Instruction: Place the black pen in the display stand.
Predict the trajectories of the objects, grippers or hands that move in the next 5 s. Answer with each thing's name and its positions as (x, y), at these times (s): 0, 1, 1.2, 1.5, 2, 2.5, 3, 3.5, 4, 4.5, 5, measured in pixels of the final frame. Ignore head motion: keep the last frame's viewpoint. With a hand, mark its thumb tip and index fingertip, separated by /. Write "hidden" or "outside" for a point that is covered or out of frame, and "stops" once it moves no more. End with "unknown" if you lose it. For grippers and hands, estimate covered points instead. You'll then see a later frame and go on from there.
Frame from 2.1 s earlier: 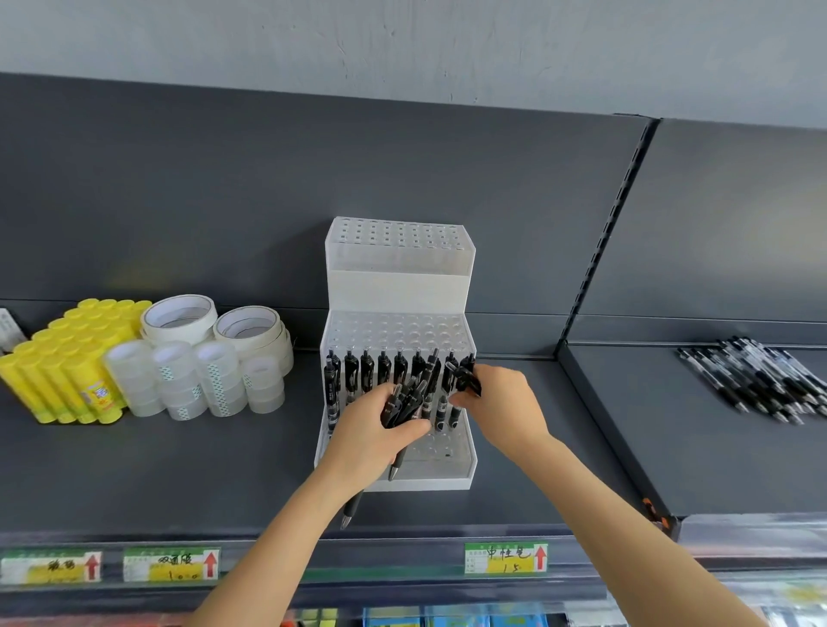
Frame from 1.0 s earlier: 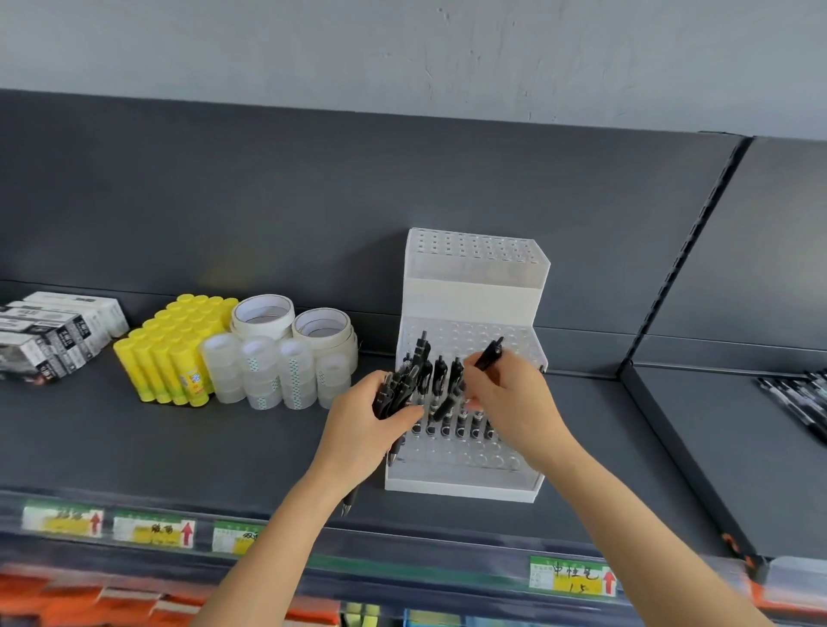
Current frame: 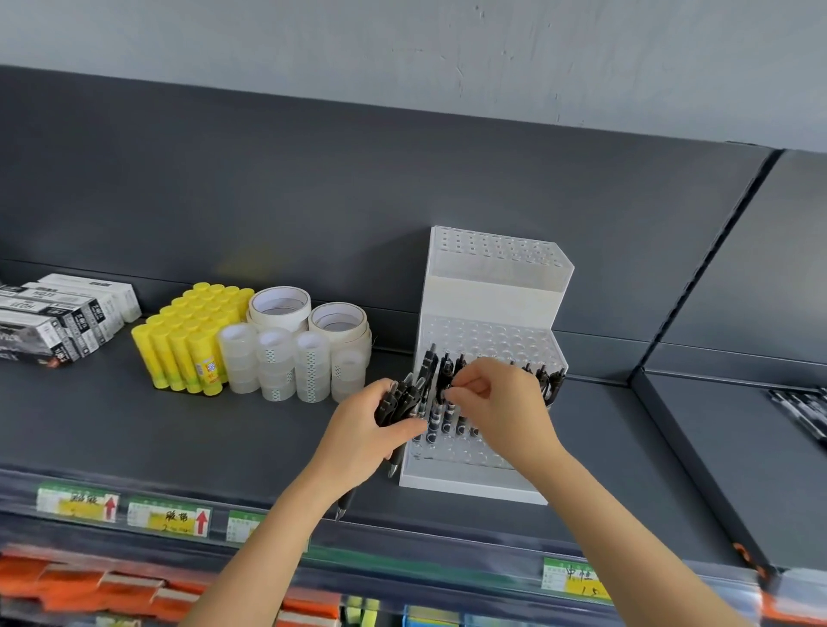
bunch of black pens: (395, 408) (393, 412) (380, 426) (381, 426) (422, 407) (409, 405) (422, 415) (456, 409) hidden hidden hidden
black click pen: hidden hidden hidden hidden hidden hidden hidden hidden (428, 435) (452, 451) (526, 395)
left hand: (426, 418)/(412, 412) (421, 398)/(416, 401) (405, 400)/(407, 401) (406, 405)/(411, 408) (447, 399)/(451, 405) (429, 397)/(437, 402) (442, 416)/(450, 415) (482, 404)/(490, 413) (452, 387)/(448, 411) (481, 429)/(487, 409) (517, 424)/(508, 396)
right hand: (452, 388)/(453, 386) (467, 377)/(469, 386) (466, 377)/(469, 395) (463, 382)/(478, 402) (473, 374)/(473, 372) (495, 359)/(492, 357) (482, 383)/(484, 377) (517, 380)/(520, 374) (505, 374)/(508, 369) (511, 388)/(503, 373) (542, 367)/(540, 371)

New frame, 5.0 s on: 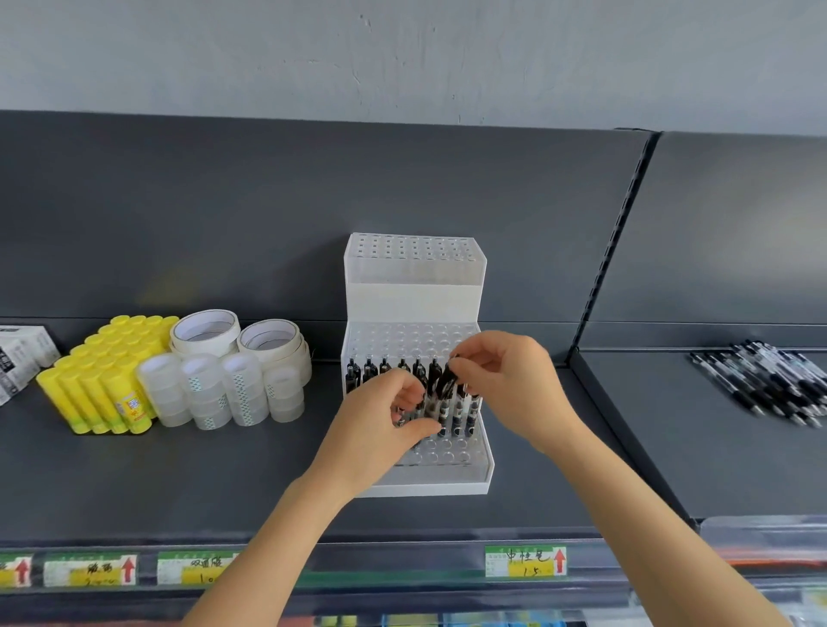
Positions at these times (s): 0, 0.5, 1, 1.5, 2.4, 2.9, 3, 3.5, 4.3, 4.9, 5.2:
black click pen: (442, 390) (432, 400) (433, 407) hidden hidden hidden hidden hidden hidden hidden hidden
left hand: (438, 420)/(427, 394) (415, 443)/(407, 403) (415, 456)/(411, 414) (543, 508)/(544, 449) outside outside outside outside outside outside outside
right hand: (455, 361)/(452, 365) (440, 371)/(436, 372) (446, 383)/(447, 378) (586, 489)/(591, 455) outside outside outside outside outside outside outside

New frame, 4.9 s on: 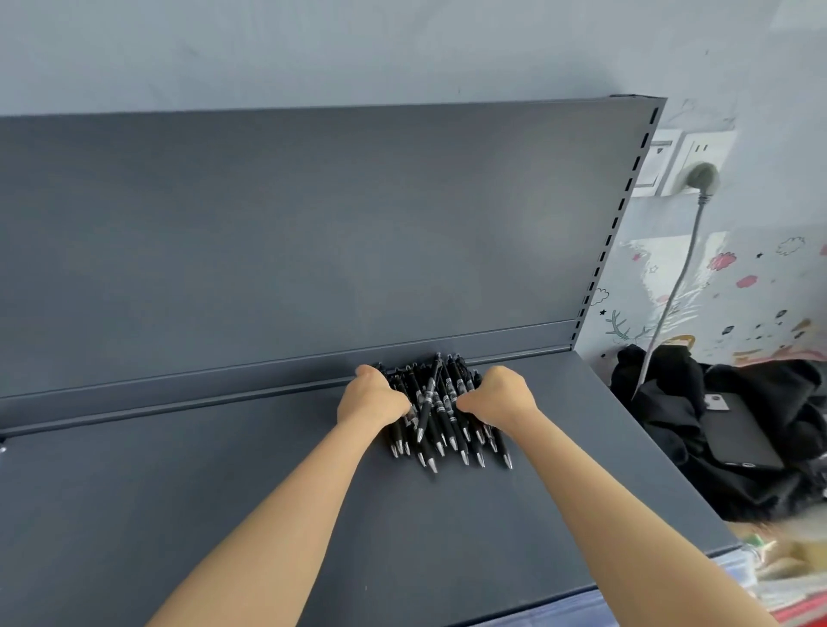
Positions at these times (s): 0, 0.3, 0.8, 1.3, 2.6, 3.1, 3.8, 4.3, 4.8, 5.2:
small bunch of black pens: (390, 411) (394, 409) (391, 417) (358, 417) outside hidden outside outside outside outside
bunch of black pens: (476, 408) (485, 405) (500, 397) (509, 404) outside outside outside outside outside outside
left hand: (395, 409)/(369, 385) (403, 405)/(379, 390) (403, 416)/(391, 411) (366, 408)/(361, 410) outside unknown
right hand: (476, 405)/(492, 394) (487, 405)/(495, 400) (489, 403)/(502, 393) (498, 402)/(502, 404) outside unknown

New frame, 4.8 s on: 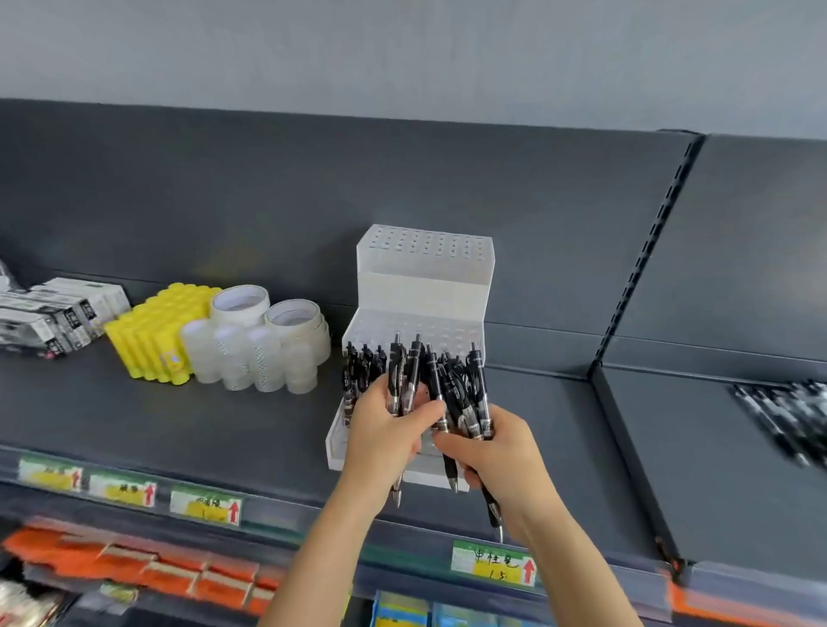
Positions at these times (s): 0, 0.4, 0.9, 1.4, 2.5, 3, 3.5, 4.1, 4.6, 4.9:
small bunch of black pens: (402, 394) (404, 377) (361, 367) (352, 377) (433, 397) (417, 400) (394, 395) (390, 392) (416, 397) (400, 392)
bunch of black pens: (468, 414) (455, 363) (474, 349) (461, 370) (504, 381) (522, 367) (487, 350) (484, 371) (533, 365) (518, 350)
black click pen: hidden (432, 404) (436, 384) (432, 395) hidden hidden hidden hidden hidden hidden
black click pen: hidden hidden hidden hidden (456, 425) (457, 389) (446, 391) (449, 398) hidden hidden
left hand: (439, 406)/(425, 399) (445, 399)/(430, 375) (378, 368)/(368, 392) (366, 376)/(357, 400) (448, 418)/(429, 428) (428, 427)/(415, 424) (407, 406)/(380, 422) (399, 396)/(396, 421) (434, 401)/(437, 414) (414, 394)/(410, 418)
right hand: (440, 436)/(451, 440) (428, 386)/(440, 380) (445, 358)/(462, 371) (436, 383)/(445, 390) (481, 367)/(464, 378) (487, 361)/(498, 375) (464, 351)/(479, 374) (458, 378)/(468, 391) (488, 360)/(499, 373) (486, 349)/(501, 363)

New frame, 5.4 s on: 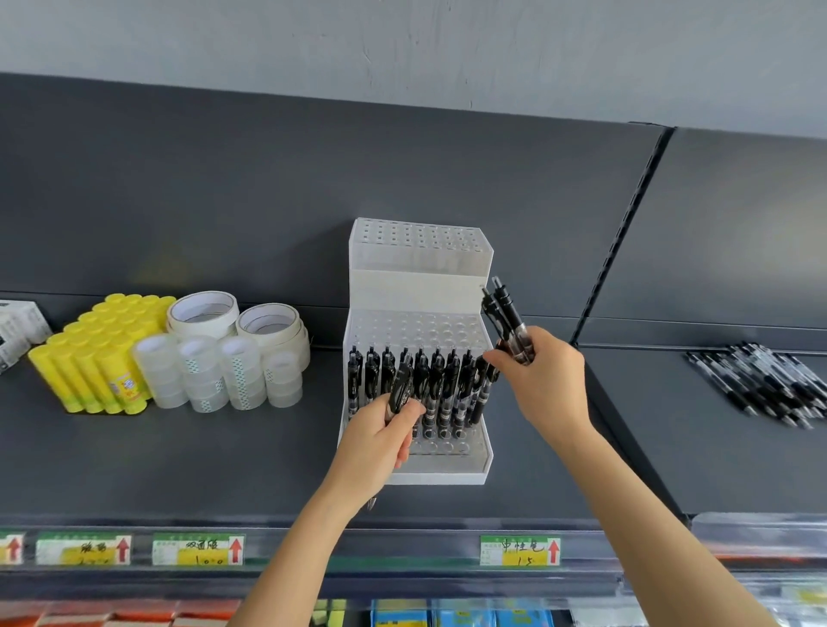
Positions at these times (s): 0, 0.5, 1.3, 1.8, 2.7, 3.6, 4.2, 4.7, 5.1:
small bunch of black pens: (398, 398) (369, 405) (338, 379) (322, 398) hidden hidden hidden hidden hidden
bunch of black pens: (514, 339) (523, 352) (471, 337) (424, 341) (379, 366) (462, 357) (467, 368) (457, 370) hidden
black click pen: hidden hidden (428, 410) (384, 393) (364, 414) hidden hidden hidden hidden
black click pen: hidden hidden hidden hidden (316, 407) (357, 396) (373, 395) (364, 399) (358, 405)
left hand: (415, 400)/(413, 424) (385, 387)/(375, 406) (364, 388)/(337, 398) (351, 408)/(322, 425) (315, 415)/(314, 413) (357, 392)/(352, 384) (373, 401)/(365, 404) (376, 405)/(375, 425) (363, 421)/(365, 432)
right hand: (490, 348)/(513, 362) (490, 353)/(520, 373) (438, 334)/(438, 359) (392, 350)/(408, 361) (357, 387)/(386, 379) (446, 370)/(465, 384) (449, 367)/(463, 398) (440, 380)/(452, 400) (413, 393)/(427, 413)

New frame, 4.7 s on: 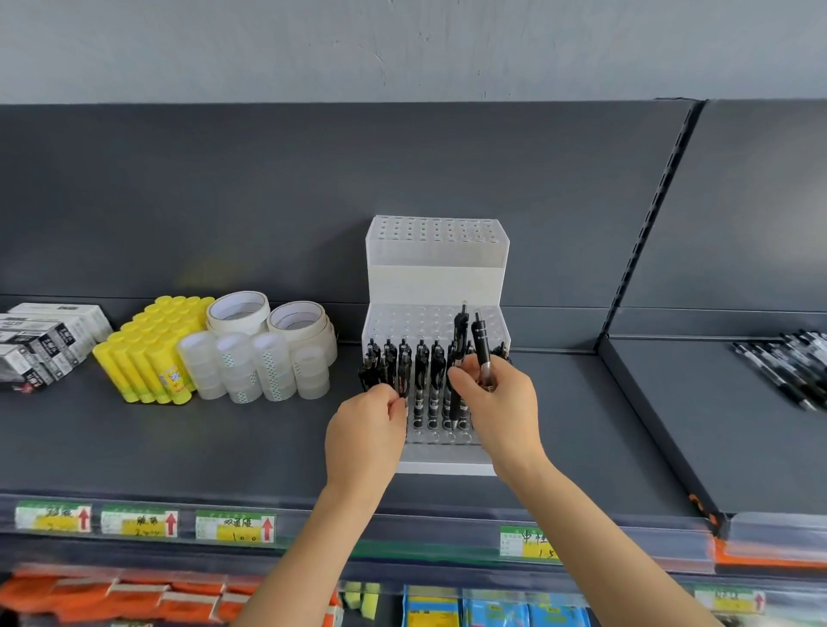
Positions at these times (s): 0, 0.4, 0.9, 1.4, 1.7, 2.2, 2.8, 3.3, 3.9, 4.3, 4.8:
black click pen: hidden (450, 372) (424, 392) (465, 369) (443, 383) (435, 401) hidden hidden hidden hidden hidden
left hand: (394, 395)/(393, 415) (381, 411)/(384, 422) (377, 432)/(362, 432) (385, 421)/(375, 409) (383, 425)/(375, 408) (381, 429)/(377, 408) (555, 515)/(569, 455) outside outside outside outside
right hand: (454, 371)/(467, 391) (429, 384)/(442, 403) (418, 405)/(433, 421) (457, 355)/(482, 386) (439, 375)/(453, 390) (428, 403)/(443, 410) (624, 514)/(643, 476) outside outside outside outside

